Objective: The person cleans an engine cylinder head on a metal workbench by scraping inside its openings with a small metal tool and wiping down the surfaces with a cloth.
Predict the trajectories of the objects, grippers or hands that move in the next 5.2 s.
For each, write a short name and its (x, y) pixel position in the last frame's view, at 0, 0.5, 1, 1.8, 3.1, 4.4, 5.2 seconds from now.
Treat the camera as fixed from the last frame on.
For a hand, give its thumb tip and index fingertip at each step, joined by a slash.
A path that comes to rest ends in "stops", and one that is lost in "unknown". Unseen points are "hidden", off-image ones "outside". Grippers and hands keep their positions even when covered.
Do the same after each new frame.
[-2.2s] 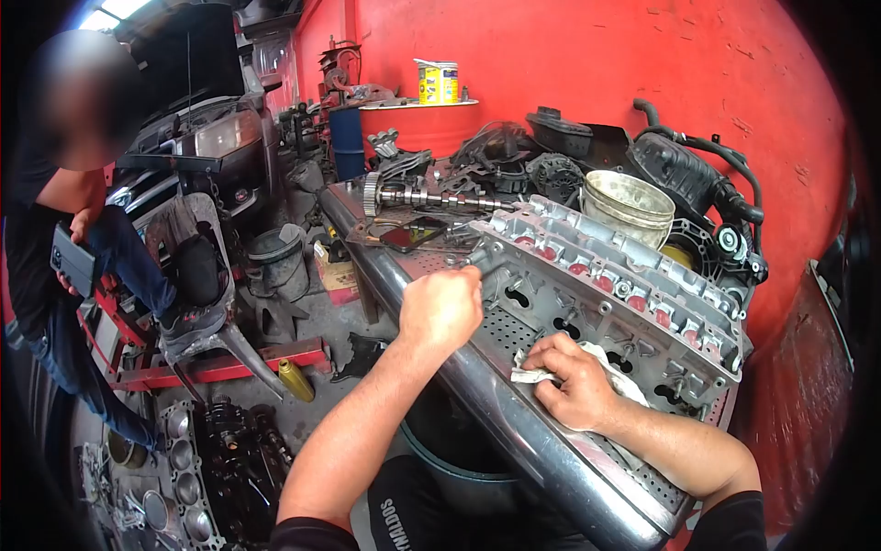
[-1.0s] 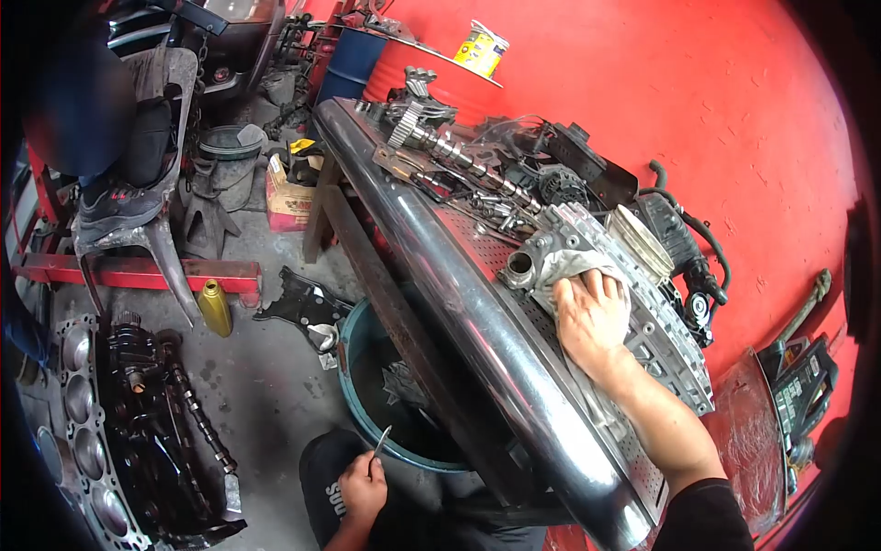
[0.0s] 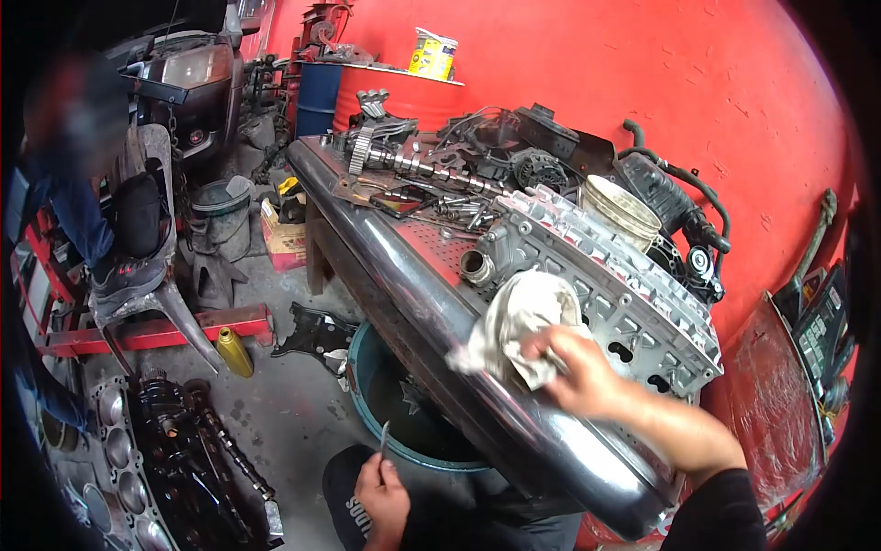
dirty white cloth: (520, 325) (546, 344) (557, 353) stops
small metal scraper blade: (383, 441) (544, 383) (519, 275) (517, 253) stops
left hand: (383, 463)/(379, 455) (523, 413)/(533, 389) (503, 307)/(504, 284) (501, 254)/(504, 248) (505, 273)/(507, 262) (507, 269)/(506, 260) (513, 277)/(512, 270)
right hand: (531, 372)/(529, 356) (564, 364)/(558, 338) (558, 375)/(557, 354) stops

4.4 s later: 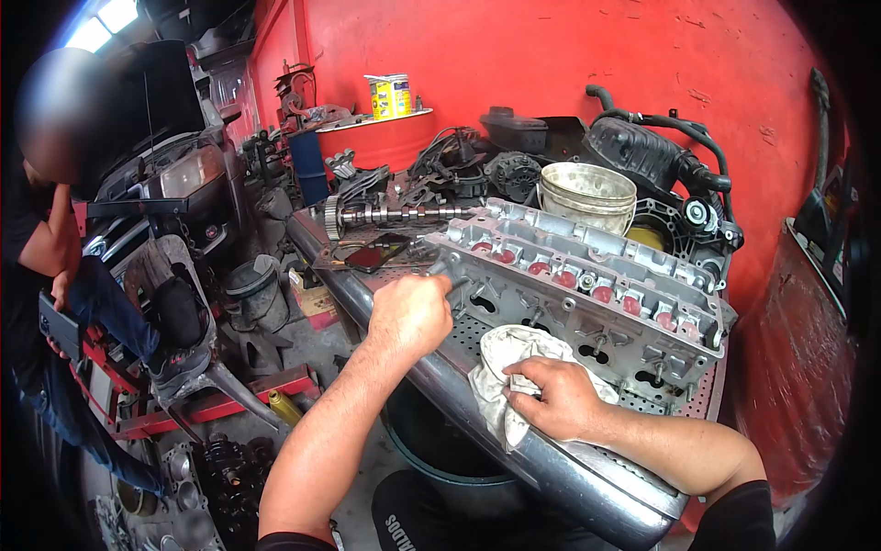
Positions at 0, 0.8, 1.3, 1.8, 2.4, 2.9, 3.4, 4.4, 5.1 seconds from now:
dirty white cloth: (512, 369) (506, 371) (507, 374) (508, 378) (481, 263) (467, 264) (482, 379) (503, 416) (534, 419)
small metal scraper blade: (457, 285) (454, 286) (453, 287) (431, 372) (409, 450) (403, 459) (407, 443) (437, 355) (475, 297)
left hand: (437, 304)/(441, 293) (444, 310)/(447, 302) (442, 313)/(448, 297) (449, 318)/(450, 301) (408, 472)/(399, 459) (399, 480)/(394, 468) (409, 467)/(397, 454) (423, 379)/(422, 366) (454, 326)/(457, 320)
right hand: (512, 397)/(509, 375) (508, 396)/(508, 375) (509, 394)/(510, 373) (523, 371)/(522, 360) (477, 313)/(446, 290) (464, 318)/(437, 312) (526, 392)/(500, 393) (533, 408)/(523, 369) (562, 402)/(561, 371)

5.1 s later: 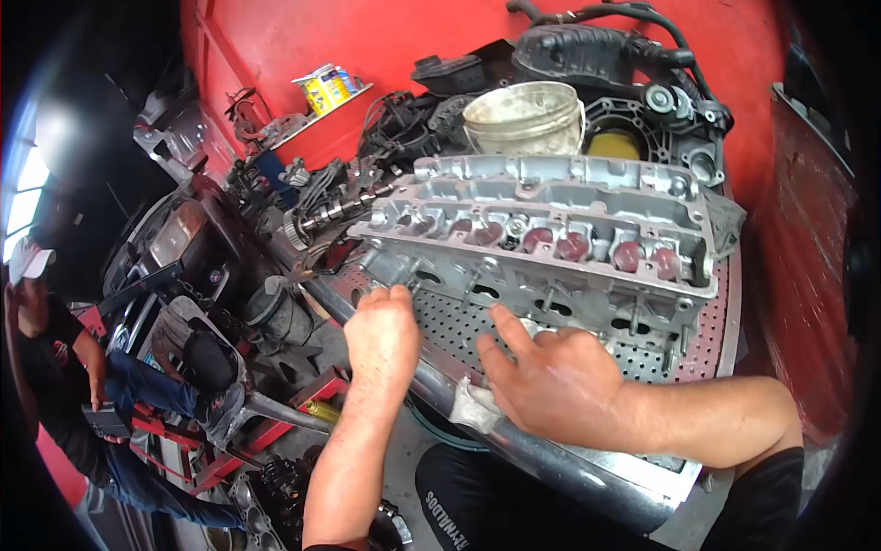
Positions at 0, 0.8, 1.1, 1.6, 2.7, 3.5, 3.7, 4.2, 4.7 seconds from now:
dirty white cloth: (475, 404) (482, 387) (470, 405) (479, 389) (609, 274) (639, 293) (636, 293) (619, 270) (631, 279)
small metal scraper blade: (410, 275) hidden hidden (403, 347) hidden (404, 285) (407, 290) hidden hidden
left hand: (397, 311)/(397, 305) (407, 337)/(397, 321) (408, 338)/(398, 323) (405, 337)/(396, 323) (405, 335)/(397, 319) (392, 307)/(388, 301) (399, 308)/(394, 304) (423, 298)/(419, 292) (430, 298)/(424, 296)
right hand: (506, 379)/(500, 343) (506, 381)/(508, 339) (489, 406)/(490, 354) (534, 402)/(514, 368) (634, 291)/(645, 253) (655, 303)/(662, 259) (657, 305)/(665, 261) (662, 271)/(660, 243) (657, 284)/(660, 257)

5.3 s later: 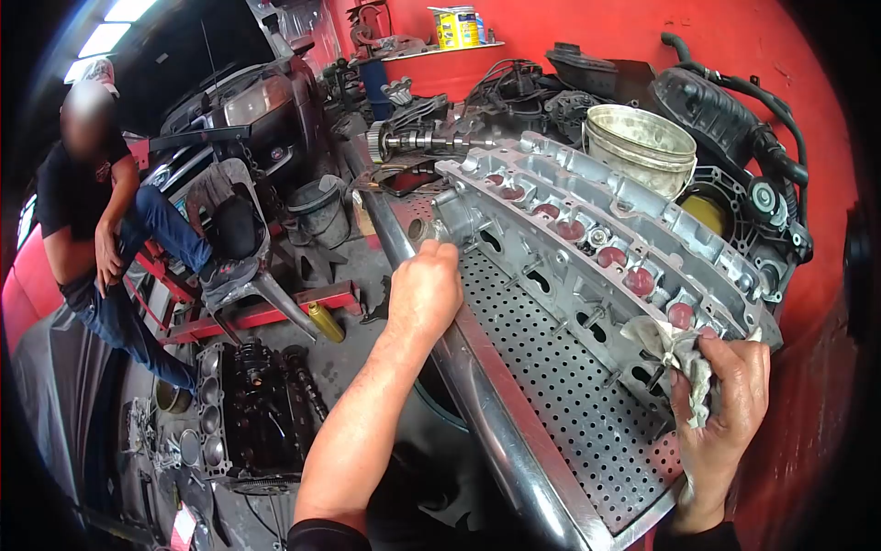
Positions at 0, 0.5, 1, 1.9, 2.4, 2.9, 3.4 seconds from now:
small metal scraper blade: (464, 249) (471, 248) (475, 245) (474, 234) (469, 247) stops

